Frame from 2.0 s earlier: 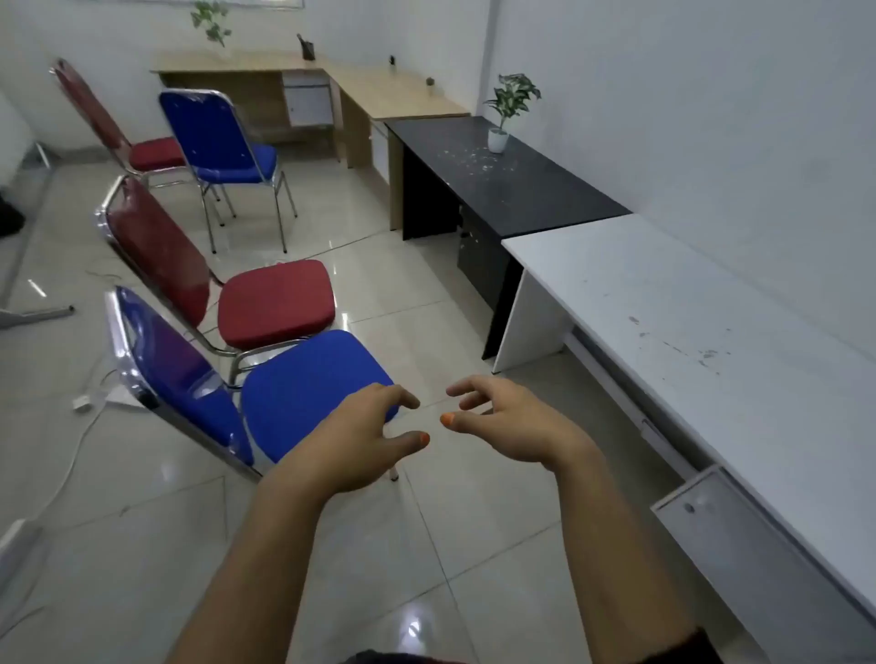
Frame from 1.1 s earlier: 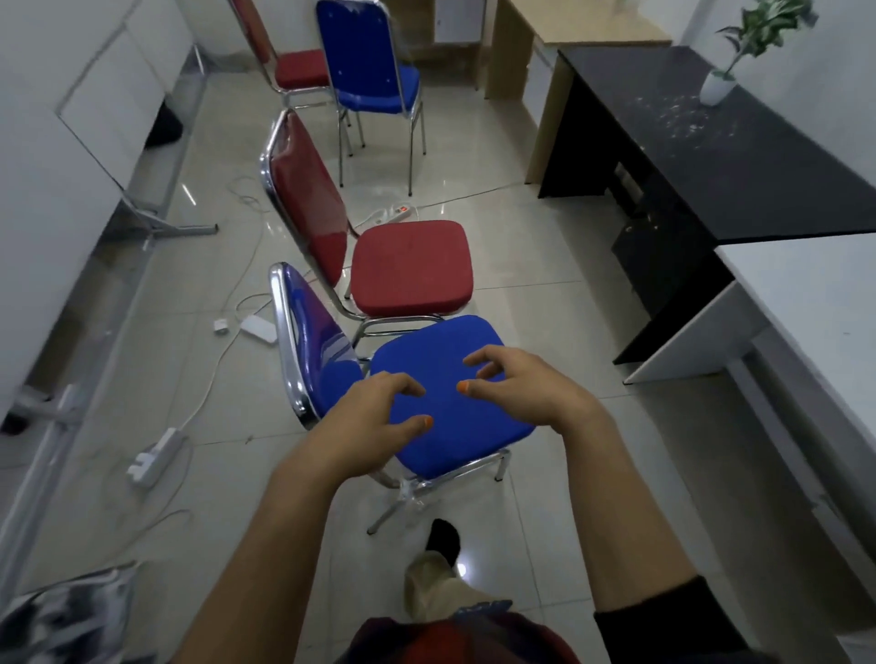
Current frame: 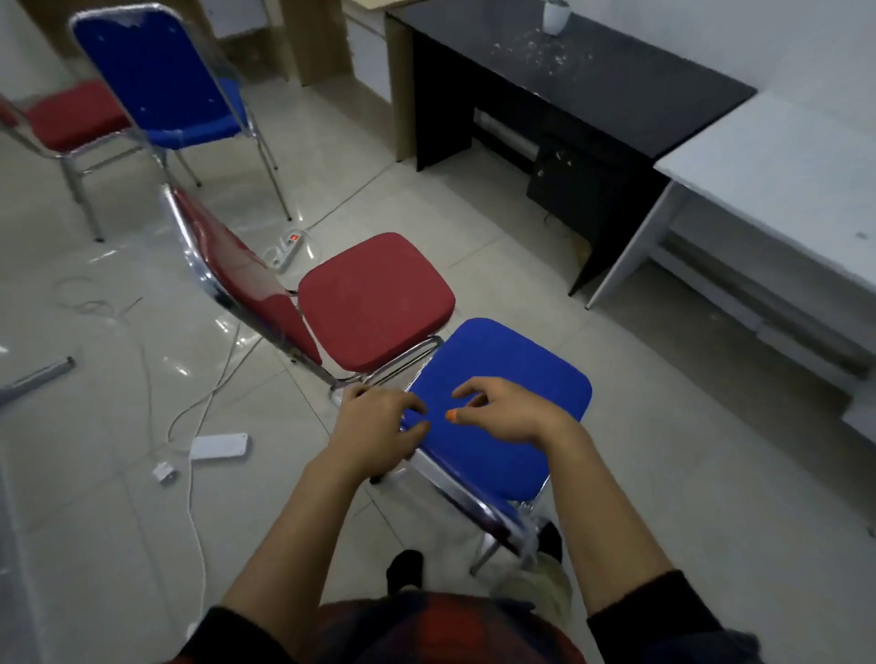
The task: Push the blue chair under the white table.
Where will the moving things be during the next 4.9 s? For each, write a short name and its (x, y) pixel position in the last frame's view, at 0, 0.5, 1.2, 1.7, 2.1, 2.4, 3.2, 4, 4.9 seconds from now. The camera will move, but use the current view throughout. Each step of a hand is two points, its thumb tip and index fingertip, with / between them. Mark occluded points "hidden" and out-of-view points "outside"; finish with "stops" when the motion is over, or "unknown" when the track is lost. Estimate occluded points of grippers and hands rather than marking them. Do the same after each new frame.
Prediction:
blue padded chair with chrome frame: (479, 452) (479, 406) (477, 432) (485, 430) (486, 413) (491, 402) (527, 405) (540, 434) (586, 437)
left hand: (428, 413)/(426, 406) (420, 431)/(407, 419) (367, 463)/(376, 458) (379, 436)/(401, 436) (374, 402)/(392, 398) (374, 369)/(391, 372) (450, 392)/(466, 390) (452, 413)/(472, 420) (539, 434)/(546, 440)
right hand: (446, 411)/(451, 394) (428, 431)/(435, 463) (420, 516)/(439, 509) (428, 495)/(447, 488) (409, 451)/(429, 450) (406, 429)/(424, 426) (502, 453)/(514, 438) (485, 471)/(513, 481) (587, 499)/(614, 500)

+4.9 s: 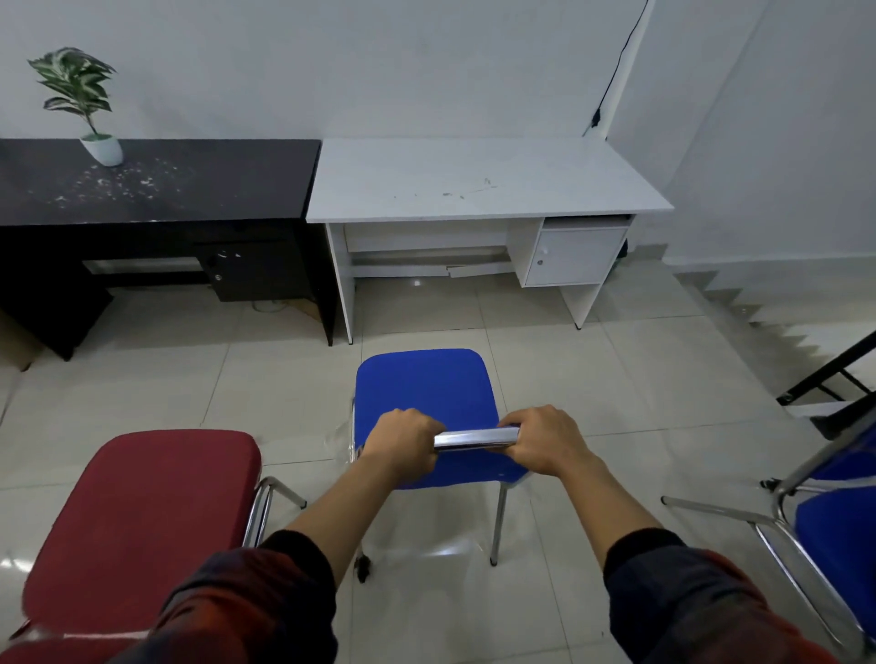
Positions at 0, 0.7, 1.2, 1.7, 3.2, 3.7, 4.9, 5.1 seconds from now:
blue padded chair with chrome frame: (438, 416) (458, 390) (415, 350) (439, 332) (424, 297) (429, 286) (456, 261) (465, 259)
left hand: (431, 442)/(437, 441) (425, 401)/(438, 399) (396, 363)/(405, 360) (428, 344)/(434, 342) (408, 308)/(409, 306) (409, 294)/(410, 293) (435, 250)/(424, 250) (452, 249)/(438, 252)
right hand: (490, 443)/(499, 427) (478, 412)/(493, 411) (460, 362)/(470, 363) (486, 343)/(491, 341) (452, 314)/(451, 311) (459, 301)/(454, 298) (471, 252)/(475, 255) (487, 249)/(488, 252)

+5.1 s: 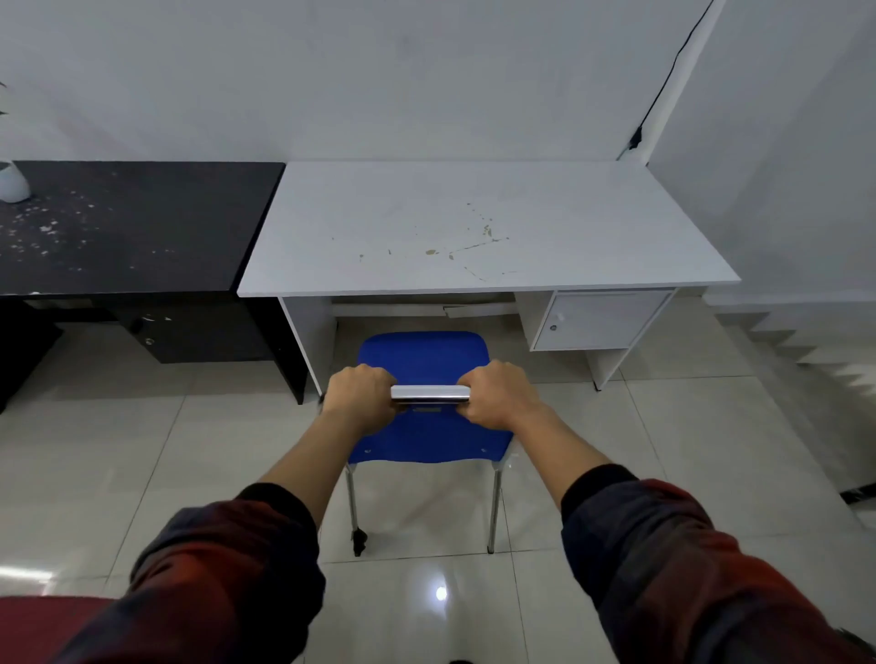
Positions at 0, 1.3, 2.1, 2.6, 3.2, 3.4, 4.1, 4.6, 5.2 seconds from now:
blue padded chair with chrome frame: (427, 412) (420, 345) (410, 337) (426, 352) (439, 334) (438, 340) (442, 333) (442, 330) (423, 319)
left hand: (407, 398)/(387, 396) (409, 334)/(395, 332) (395, 345)/(394, 343) (394, 364)/(396, 362) (410, 349)/(416, 345) (420, 353)/(427, 348) (424, 343)/(418, 334) (423, 343)/(409, 343) (405, 303)/(394, 305)
right hand: (460, 398)/(463, 397) (458, 335)/(461, 334) (447, 350)/(451, 353) (450, 373)/(451, 369) (472, 353)/(472, 355) (482, 355)/(480, 357) (470, 347)/(469, 345) (463, 342)/(469, 342) (444, 299)/(452, 298)

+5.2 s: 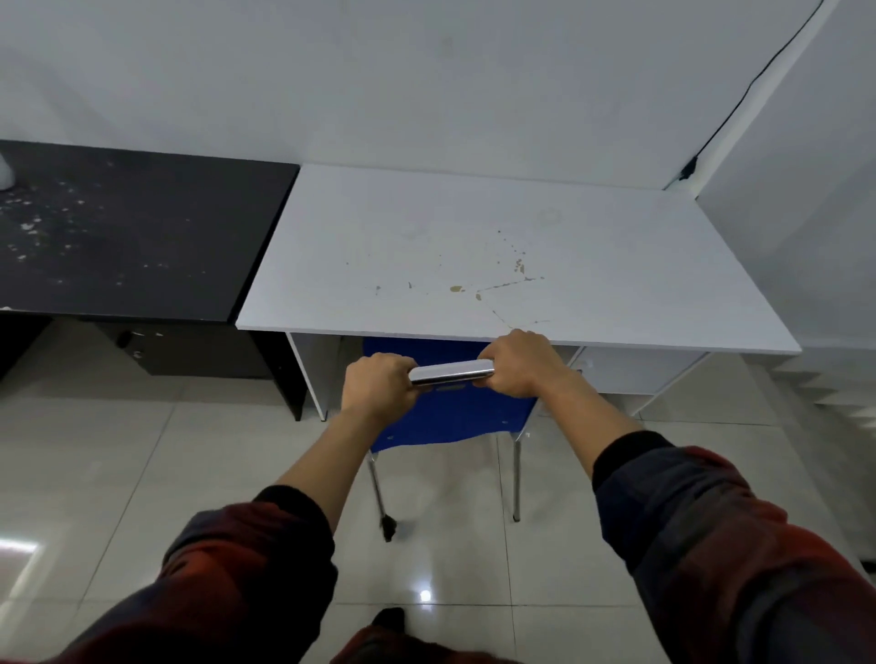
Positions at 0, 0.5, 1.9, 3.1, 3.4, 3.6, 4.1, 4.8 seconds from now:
blue padded chair with chrome frame: (445, 397) (448, 380) (445, 378) (438, 389) (444, 381) (440, 382) (443, 381) (453, 388)
left hand: (426, 377)/(412, 376) (429, 388)/(422, 381) (415, 371)/(422, 364) (431, 357)/(426, 349) (436, 349)/(434, 346) (434, 357)/(429, 346) (424, 396)/(407, 331) (369, 473)/(368, 450)
right hand: (473, 376)/(481, 373) (471, 400)/(483, 400) (478, 384)/(477, 384) (483, 367)/(484, 360) (485, 359)/(489, 351) (483, 363)/(493, 349) (466, 403)/(507, 337) (417, 471)/(418, 474)

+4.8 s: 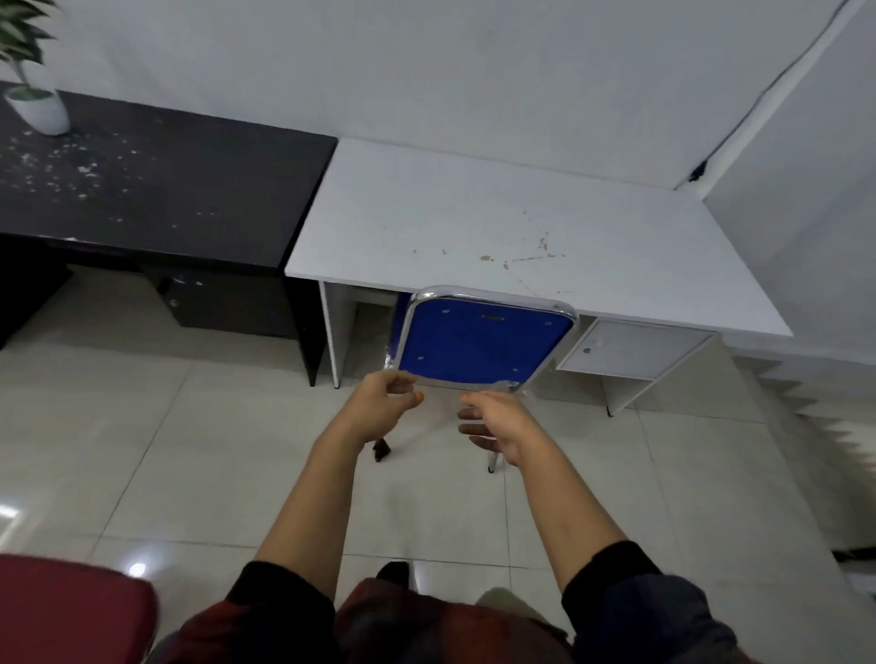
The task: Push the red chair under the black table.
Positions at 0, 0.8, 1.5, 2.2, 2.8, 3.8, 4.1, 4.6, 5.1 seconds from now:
red padded chair with chrome frame: (68, 613) (68, 613) (68, 613) (68, 613) hidden outside outside outside outside
left hand: (421, 393)/(416, 377) outside outside unknown
right hand: (461, 395)/(461, 400) outside outside unknown

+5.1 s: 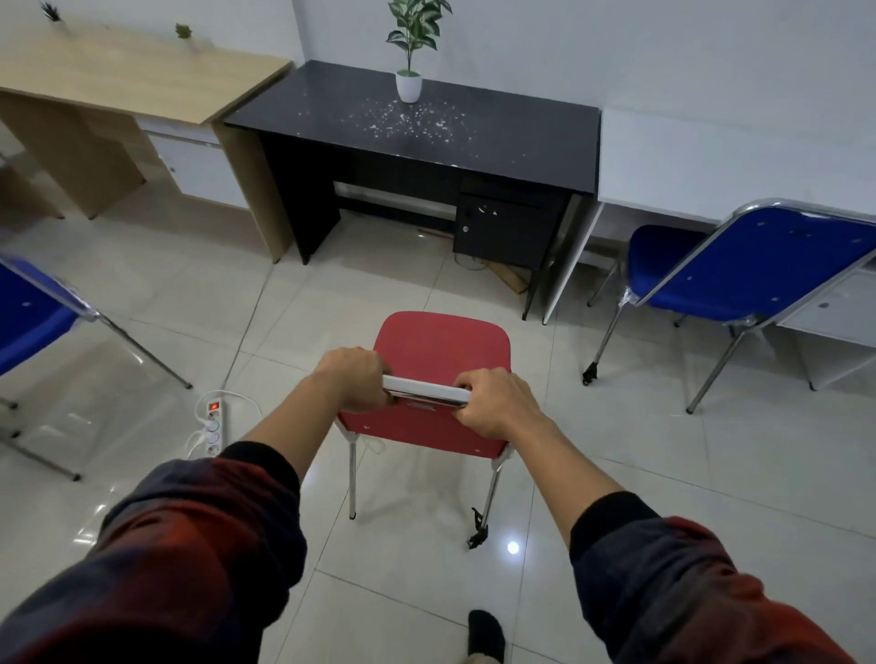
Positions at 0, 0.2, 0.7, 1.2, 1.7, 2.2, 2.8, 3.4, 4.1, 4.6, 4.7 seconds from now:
red padded chair with chrome frame: (433, 383) (429, 400) (422, 392) (406, 370) (401, 343) (389, 331) (388, 304) (386, 299) (346, 266) stops
left hand: (395, 394)/(389, 388) (384, 428)/(384, 417) (394, 426)/(388, 412) (361, 389)/(356, 376) (354, 318)/(348, 321) (330, 284)/(322, 286) (338, 270)/(340, 273) (343, 262)/(345, 261) (268, 222)/(268, 225) (268, 207)/(273, 210) (268, 200)/(272, 202)
right hand: (462, 410)/(451, 396) (458, 443)/(445, 431) (474, 430)/(458, 426) (427, 393)/(417, 388) (411, 331)/(417, 317) (389, 298)/(390, 294) (400, 276)/(400, 275) (400, 267)/(399, 265) (327, 215)/(326, 218) (323, 219)/(327, 219) (318, 212)/(322, 212)

